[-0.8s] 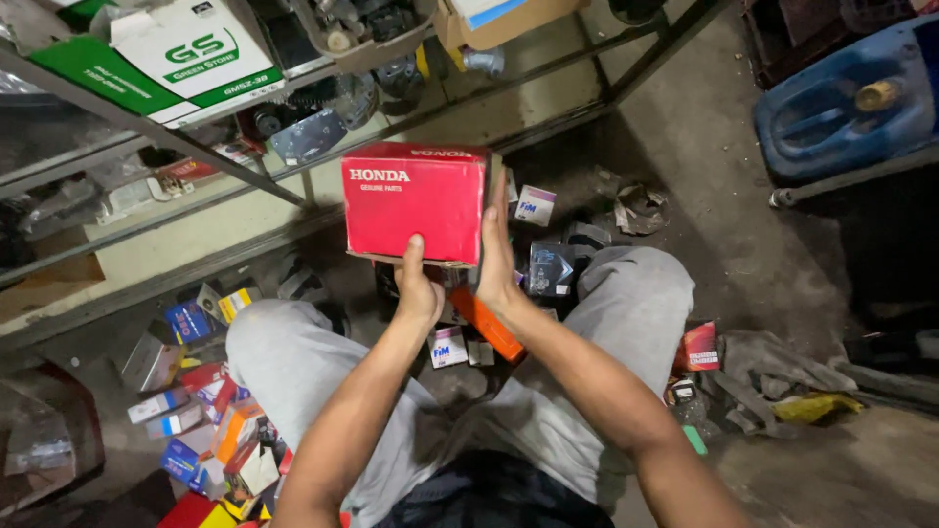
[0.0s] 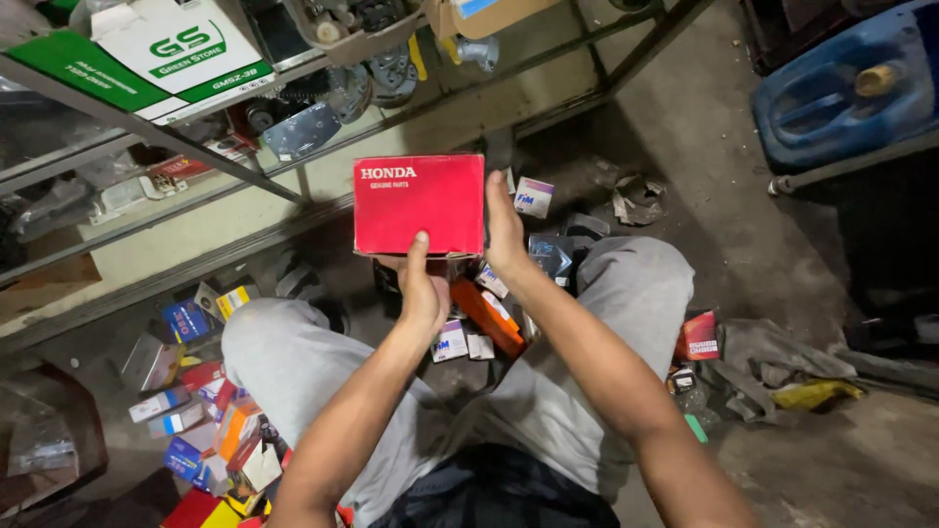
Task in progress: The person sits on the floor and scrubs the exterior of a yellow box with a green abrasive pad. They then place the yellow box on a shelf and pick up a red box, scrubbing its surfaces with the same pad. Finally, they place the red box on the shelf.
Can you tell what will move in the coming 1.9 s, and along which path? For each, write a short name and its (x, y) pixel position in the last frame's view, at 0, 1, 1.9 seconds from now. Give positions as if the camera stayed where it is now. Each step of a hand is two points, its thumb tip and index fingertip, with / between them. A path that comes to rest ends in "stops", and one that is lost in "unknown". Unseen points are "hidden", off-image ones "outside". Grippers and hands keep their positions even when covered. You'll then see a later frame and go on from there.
red Honda parts box: (420, 207) (433, 209) (370, 180)
green-gray abrasive pad: hidden (515, 154) (567, 175)
left hand: (419, 234)/(416, 216) (437, 242)/(410, 221) (337, 236)/(377, 196)
right hand: (503, 175)/(480, 164) (513, 170)/(509, 139) (613, 132)/(562, 118)

